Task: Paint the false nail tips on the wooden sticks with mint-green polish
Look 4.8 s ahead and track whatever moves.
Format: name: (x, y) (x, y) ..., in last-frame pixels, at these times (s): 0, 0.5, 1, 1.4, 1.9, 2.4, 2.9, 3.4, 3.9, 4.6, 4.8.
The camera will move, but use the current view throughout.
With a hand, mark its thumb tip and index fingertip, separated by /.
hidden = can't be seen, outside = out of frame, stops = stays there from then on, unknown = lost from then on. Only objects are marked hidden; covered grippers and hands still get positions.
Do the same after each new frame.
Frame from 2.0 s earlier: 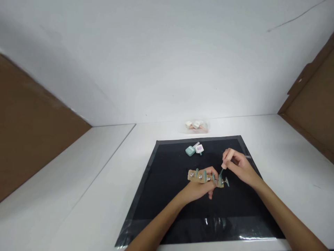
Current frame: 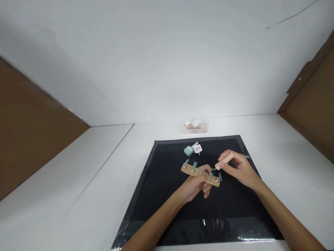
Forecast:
nail polish brush with peach handle: (223, 162) (224, 165) (228, 158) (225, 162) (226, 162) (227, 159) (226, 158) (226, 162) (226, 161) (225, 162) (228, 157)
right hand: (219, 163)/(221, 169) (221, 167)/(222, 172) (224, 160)/(225, 165) (221, 164)/(222, 169) (224, 163)/(224, 168) (224, 160)/(224, 166) (223, 159)/(224, 164) (222, 162)/(223, 169) (222, 162)/(223, 169) (221, 161)/(223, 169) (225, 156)/(225, 163)

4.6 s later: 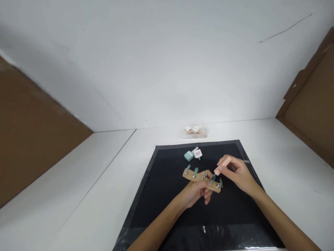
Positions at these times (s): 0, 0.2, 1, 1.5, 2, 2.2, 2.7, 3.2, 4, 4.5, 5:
wooden nail stand with green false nail tips: (202, 181) (200, 180) (198, 180) (198, 181) (198, 180) (198, 181) (199, 181) (204, 185) (206, 190) (197, 175) (197, 174)
nail polish brush with peach handle: (222, 166) (225, 161) (224, 166) (225, 162) (224, 165) (225, 163) (224, 164) (223, 173) (221, 170) (222, 158) (218, 162)
left hand: (213, 184)/(209, 181) (211, 184)/(207, 180) (208, 185)/(211, 180) (208, 188)/(212, 182) (208, 187)/(212, 181) (207, 187)/(212, 182) (208, 189)/(213, 182) (216, 193)/(218, 191) (218, 200)/(221, 197) (209, 177)/(211, 168) (208, 174)/(207, 171)
right hand: (218, 166)/(220, 173) (222, 160)/(222, 167) (222, 165)/(223, 170) (223, 161)/(223, 166) (222, 163)/(223, 169) (223, 161)/(224, 166) (222, 161)/(221, 163) (221, 176)/(220, 179) (219, 173)/(219, 178) (219, 160)/(213, 156) (212, 175)/(210, 161)

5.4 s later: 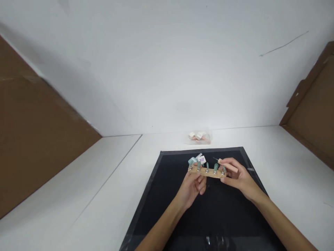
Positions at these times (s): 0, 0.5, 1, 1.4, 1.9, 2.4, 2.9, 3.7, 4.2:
wooden nail stand with green false nail tips: (207, 172) (203, 176) (213, 199) (213, 201) (213, 200) (213, 201) (214, 204) stops
nail polish brush with peach handle: (227, 165) (230, 163) (231, 167) (225, 175) (225, 176) (227, 175) (231, 174) stops
left hand: (202, 171)/(201, 168) (199, 168)/(195, 171) (213, 179)/(211, 183) (214, 181)/(212, 188) (213, 179)/(209, 188) (214, 181)/(210, 187) (216, 182)/(213, 188) (218, 186)/(213, 191) (217, 186)/(216, 188)
right hand: (220, 179)/(220, 164) (225, 173)/(223, 159) (229, 168)/(224, 167) (223, 180)/(220, 178) (222, 181)/(218, 180) (225, 179)/(221, 182) (227, 177)/(226, 182) (226, 181)/(224, 187) (228, 179)/(227, 186)

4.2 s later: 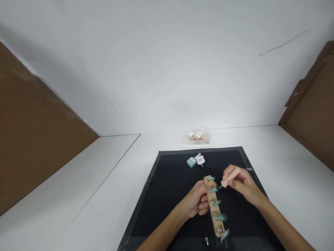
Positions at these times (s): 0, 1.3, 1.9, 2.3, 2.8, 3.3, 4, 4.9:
wooden nail stand with green false nail tips: (214, 206) (213, 205) (212, 197) (217, 201) (218, 201) (219, 200) (213, 195) (216, 201)
nail polish brush with peach handle: (230, 178) (229, 176) (229, 167) (225, 170) (224, 172) (224, 172) (229, 167) (228, 175)
left hand: (216, 187)/(215, 189) (213, 186)/(213, 189) (207, 178)/(214, 182) (209, 182)/(216, 188) (210, 183)/(216, 189) (212, 184)/(215, 187) (209, 179)/(210, 185) (215, 184)/(209, 191)
right hand: (227, 180)/(226, 187) (227, 178)/(225, 185) (223, 172)/(221, 167) (216, 185)/(219, 171) (213, 186)/(218, 172) (214, 186)/(218, 173) (221, 175)/(222, 165) (228, 176)/(223, 177)

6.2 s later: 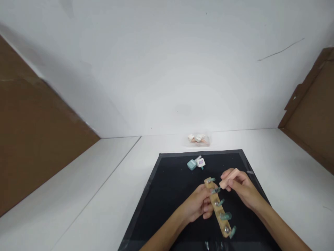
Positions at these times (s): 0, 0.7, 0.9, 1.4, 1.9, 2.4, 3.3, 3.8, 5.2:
left hand: (219, 189)/(211, 195) (219, 189)/(216, 193) (219, 189)/(217, 193) (220, 188)/(215, 194) (219, 190)/(214, 195) (220, 189)/(218, 194) (219, 189)/(212, 194) stops

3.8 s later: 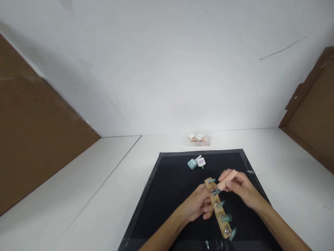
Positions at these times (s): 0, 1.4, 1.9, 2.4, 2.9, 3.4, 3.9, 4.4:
right hand: (224, 181)/(219, 183) (225, 183)/(219, 184) (225, 182)/(220, 184) (227, 183)/(221, 185) (226, 183)/(221, 185) (226, 182)/(221, 185) (226, 180)/(222, 183) (231, 179)/(225, 178)

